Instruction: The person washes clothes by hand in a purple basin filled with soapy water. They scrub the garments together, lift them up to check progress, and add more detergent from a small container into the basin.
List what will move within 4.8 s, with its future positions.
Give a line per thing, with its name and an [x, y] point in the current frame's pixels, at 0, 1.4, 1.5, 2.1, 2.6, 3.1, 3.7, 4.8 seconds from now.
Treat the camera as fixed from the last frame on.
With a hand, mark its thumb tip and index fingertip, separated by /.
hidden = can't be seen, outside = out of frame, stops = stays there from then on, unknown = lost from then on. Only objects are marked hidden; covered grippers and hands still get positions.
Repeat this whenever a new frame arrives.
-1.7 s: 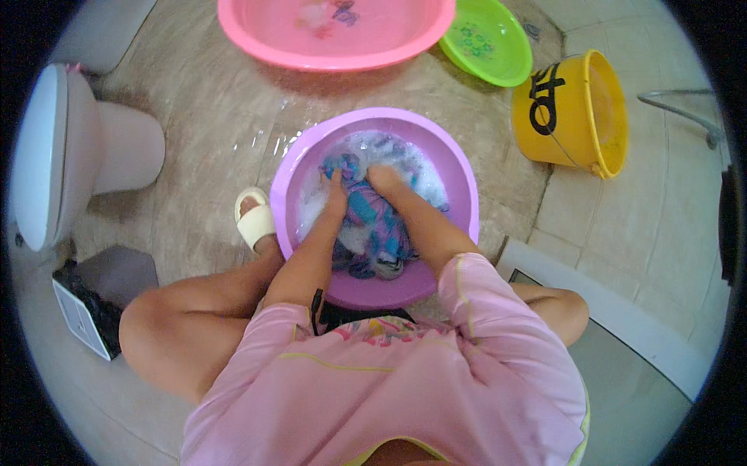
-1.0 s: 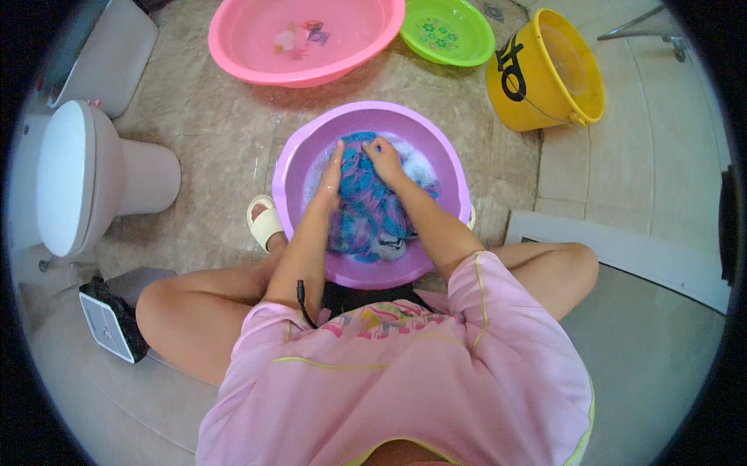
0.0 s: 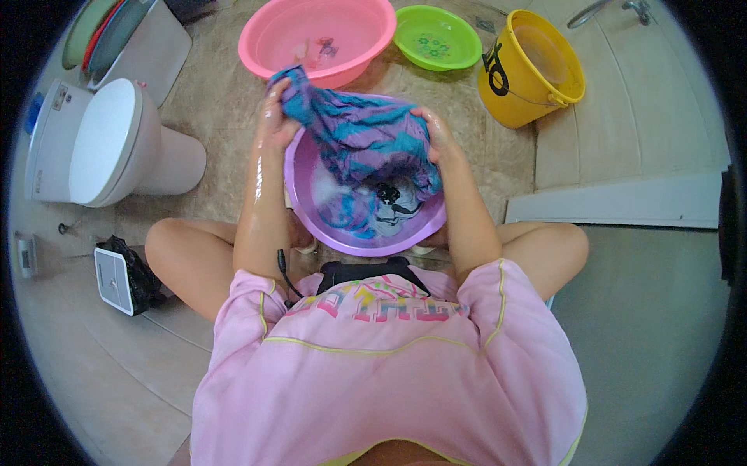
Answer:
blue and purple striped garment: [364, 142] [428, 145] [407, 144] [370, 183] [373, 205] [379, 183] [367, 188] [375, 194]
left hand: [286, 79]/[298, 75] [379, 156]/[386, 141] [349, 135]/[362, 128] [340, 148]/[326, 151] [350, 181]/[347, 182] [363, 154]/[375, 154] [344, 159]/[327, 158] [356, 154]/[368, 155]
right hand: [415, 109]/[397, 110] [481, 106]/[482, 92] [504, 101]/[503, 85] [378, 142]/[389, 130] [378, 163]/[378, 158] [373, 140]/[380, 143] [365, 148]/[369, 145] [361, 149]/[369, 150]

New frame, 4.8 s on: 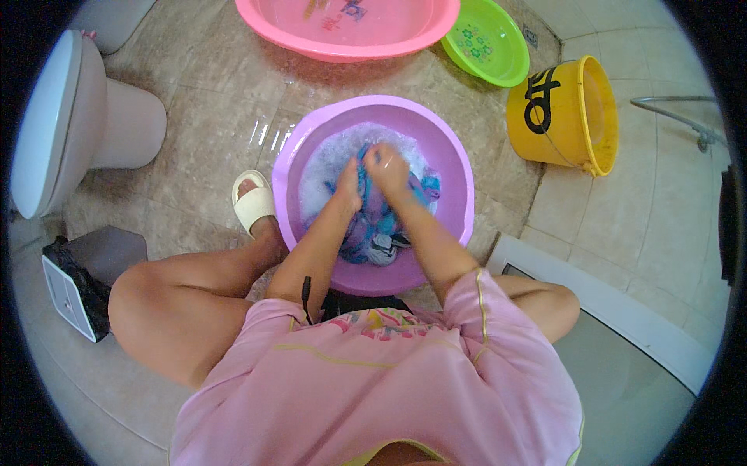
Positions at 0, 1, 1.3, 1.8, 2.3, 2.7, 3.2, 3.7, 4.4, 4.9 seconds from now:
blue and purple striped garment: [371, 207] [376, 204] [375, 217] [361, 201] [360, 194] [371, 210] [391, 193] [484, 201] [374, 209] [370, 204]
left hand: [357, 154]/[369, 156] [351, 159]/[368, 159] [337, 166]/[360, 161] [357, 180]/[349, 157] [347, 157]/[337, 149] [353, 154]/[363, 160] [365, 131]/[383, 143] [363, 154]/[371, 162] [352, 174]/[328, 164] [354, 184]/[331, 168]
right hand: [367, 152]/[374, 152] [366, 146]/[374, 149] [357, 165]/[363, 164] [371, 162]/[379, 151] [381, 159]/[387, 154] [347, 186]/[358, 177] [425, 151]/[429, 146] [619, 192]/[599, 161] [390, 173]/[397, 160] [411, 168]/[422, 161]

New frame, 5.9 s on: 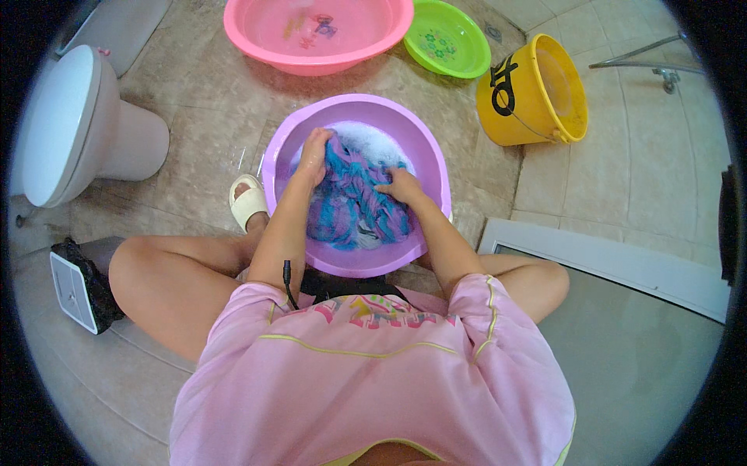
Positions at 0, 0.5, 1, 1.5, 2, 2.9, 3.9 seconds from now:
blue and purple striped garment: [353, 196] [364, 177] [353, 203] [365, 193] [363, 196] [375, 196] [357, 200]
left hand: [333, 133]/[335, 132] [342, 132]/[337, 128] [327, 182]/[321, 180] [340, 144]/[353, 148] [333, 152]/[355, 153] [337, 150]/[351, 152] [338, 162]/[337, 160]
right hand: [380, 187]/[391, 178] [403, 140]/[406, 145] [364, 166]/[366, 167] [330, 197]/[333, 182] [338, 169]/[348, 164] [334, 183]/[336, 176] [364, 153]/[369, 149]

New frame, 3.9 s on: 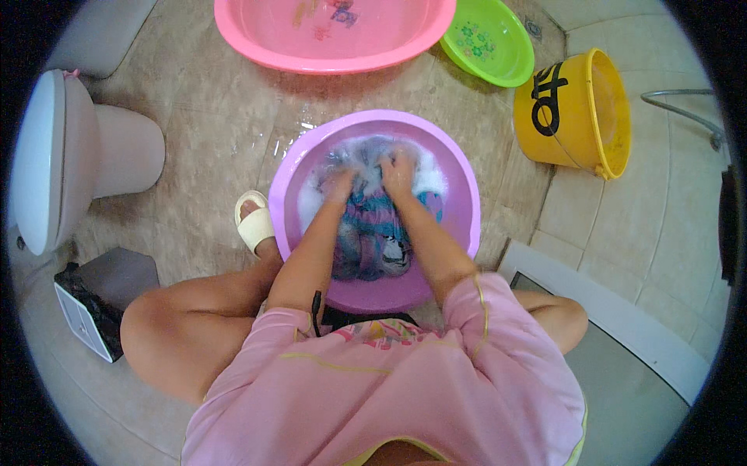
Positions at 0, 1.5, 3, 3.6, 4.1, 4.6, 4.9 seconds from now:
blue and purple striped garment: [373, 216] [363, 210] [390, 196] [375, 209] [384, 216] [370, 202] [368, 208]
left hand: [353, 172]/[352, 168] [334, 152]/[354, 154] [342, 158]/[322, 153] [324, 167]/[336, 162] [356, 174]/[368, 169] [341, 166]/[327, 162] [348, 184]/[330, 169]
right hand: [383, 164]/[389, 158] [373, 162]/[379, 154] [385, 162]/[401, 157] [374, 149]/[378, 147] [366, 169]/[371, 170] [370, 151]/[381, 146] [378, 163]/[383, 155]

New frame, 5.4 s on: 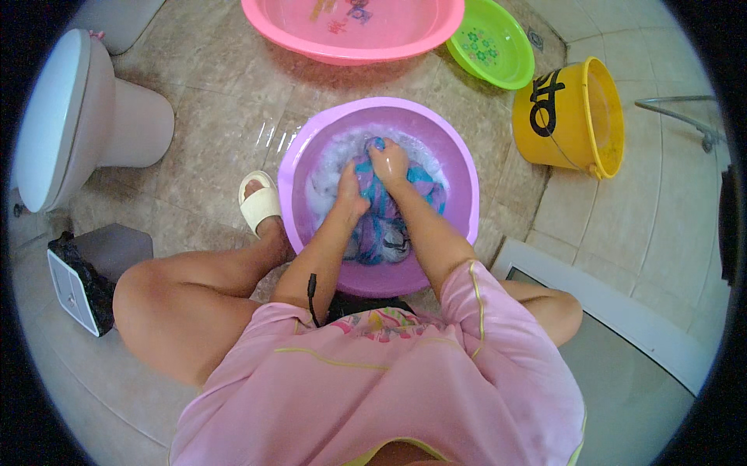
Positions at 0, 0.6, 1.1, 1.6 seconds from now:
left hand: [350, 158]/[366, 156] [341, 163]/[313, 160] [335, 152]/[350, 151] [338, 166]/[355, 164]
right hand: [362, 156]/[371, 152] [367, 161]/[373, 158] [333, 194]/[337, 184] [339, 177]/[342, 172]

